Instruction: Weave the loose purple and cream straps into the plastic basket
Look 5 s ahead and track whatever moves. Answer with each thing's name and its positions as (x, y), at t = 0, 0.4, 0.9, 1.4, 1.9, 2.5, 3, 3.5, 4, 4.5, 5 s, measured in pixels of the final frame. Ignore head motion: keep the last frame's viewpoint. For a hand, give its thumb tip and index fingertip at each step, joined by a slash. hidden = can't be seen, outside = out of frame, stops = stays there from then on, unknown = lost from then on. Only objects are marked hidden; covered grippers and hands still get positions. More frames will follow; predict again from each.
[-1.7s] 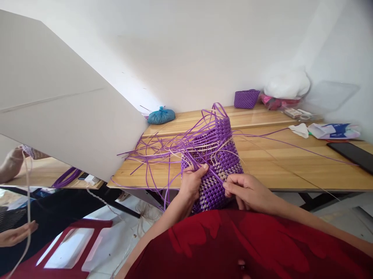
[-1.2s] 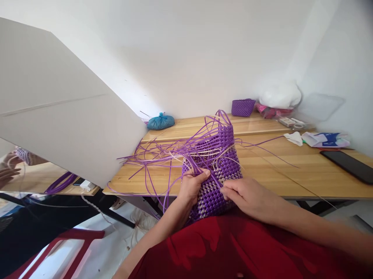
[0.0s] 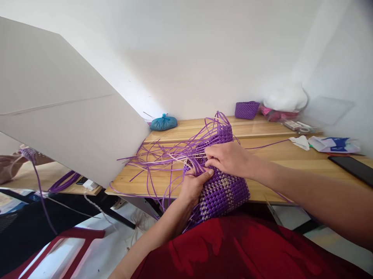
purple plastic weaving strap: (206, 163) (214, 152) (201, 163) (199, 161) (197, 158) (209, 154) (199, 158) (207, 160) (211, 170) (199, 162) (208, 168)
left hand: (215, 171)/(212, 170) (219, 162)/(216, 161) (219, 175)/(212, 161) (215, 168)/(209, 166) (216, 170)/(214, 167) (215, 170)/(212, 168) (214, 170)/(213, 167) (213, 168)/(212, 166) (213, 168)/(212, 167) (214, 170)/(210, 167) (215, 170)/(210, 169)
right hand: (208, 160)/(214, 160) (214, 148)/(218, 150) (204, 164)/(206, 165) unknown

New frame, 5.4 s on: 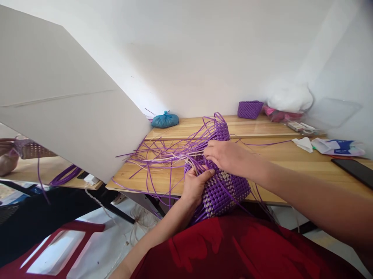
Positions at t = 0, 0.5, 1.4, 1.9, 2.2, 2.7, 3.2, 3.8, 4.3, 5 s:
purple plastic weaving strap: (205, 158) (211, 165) (213, 164) (219, 182) (222, 191) (232, 178) (208, 161) (217, 161) (217, 160) (205, 162)
left hand: (215, 171)/(209, 169) (214, 170)/(207, 166) (214, 165)/(210, 166) (214, 164)/(210, 167) (213, 163)/(209, 168) (212, 163)/(207, 167) (210, 164)/(209, 166) (213, 165)/(209, 168) (214, 165)/(209, 167) (216, 167)/(212, 168)
right hand: (209, 156)/(211, 161) (220, 165)/(217, 169) (216, 168)/(225, 173) (222, 184)/(225, 188) (224, 191)/(227, 192) (242, 185)/(235, 186) (212, 156)/(214, 161) (221, 163)/(224, 165) (224, 165)/(226, 168) (208, 161)/(210, 164)

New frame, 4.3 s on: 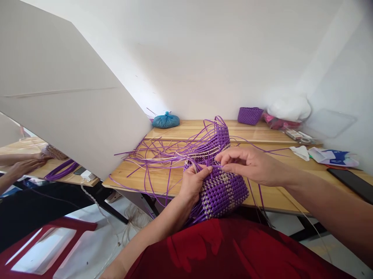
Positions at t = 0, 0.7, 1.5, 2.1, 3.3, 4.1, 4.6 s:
purple plastic weaving strap: (217, 163) (204, 164) (202, 165) (192, 168) (241, 137) (217, 185) (214, 185)
right hand: (224, 168)/(225, 172) (208, 164)/(209, 167) (205, 163)/(209, 165) (197, 172)/(200, 174) (240, 148)/(244, 148) (221, 187)/(224, 198) (216, 185)/(220, 196)

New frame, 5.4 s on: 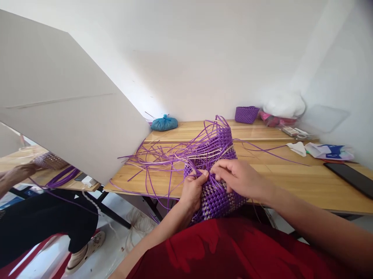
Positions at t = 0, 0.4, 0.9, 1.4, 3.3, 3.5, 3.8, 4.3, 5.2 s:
purple plastic weaving strap: (211, 174) (207, 158) (204, 119) (220, 116) (228, 143) (189, 162) (198, 160) (201, 164) (207, 177)
right hand: (214, 170)/(215, 179) (207, 157)/(210, 160) (204, 109)/(207, 116) (221, 110)/(222, 114) (237, 147)/(228, 142) (199, 175)/(185, 170) (205, 159)/(198, 156) (208, 161)/(198, 163) (206, 180)/(196, 159)

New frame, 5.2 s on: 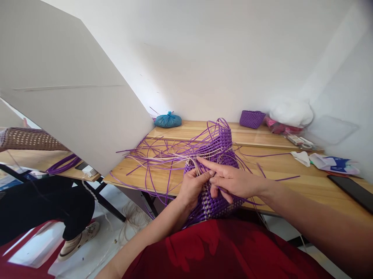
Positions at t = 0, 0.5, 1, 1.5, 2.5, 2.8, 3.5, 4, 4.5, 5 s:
purple plastic weaving strap: (211, 178) (212, 163) (205, 164) (209, 166) (208, 164) (213, 168) (225, 183) (231, 168) (210, 164) (213, 151)
right hand: (211, 181)/(201, 159) (215, 161)/(215, 164) (206, 161)/(207, 165) (216, 164)/(210, 167) (213, 164)/(213, 166) (217, 167)/(219, 171) (225, 184)/(231, 179) (242, 178)/(229, 171) (214, 161)/(215, 164) (215, 145)/(214, 147)

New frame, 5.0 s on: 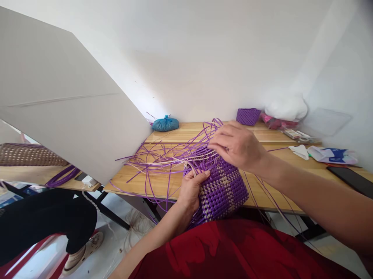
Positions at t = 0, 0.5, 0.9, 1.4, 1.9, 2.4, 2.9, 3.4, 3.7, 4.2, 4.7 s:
purple plastic weaving strap: (209, 151) (210, 165) (207, 165) (197, 168) (201, 167) (189, 170) (187, 171) (209, 178) (217, 183) (213, 186) (215, 191)
right hand: (210, 146)/(210, 147) (222, 174)/(222, 180) (211, 166)/(208, 164) (202, 168)/(203, 172) (199, 57)/(171, 104) (196, 171)/(197, 173) (191, 174)/(195, 173) (214, 180)/(211, 179) (220, 186)/(225, 190) (219, 193)/(221, 198) (218, 192)/(224, 202)

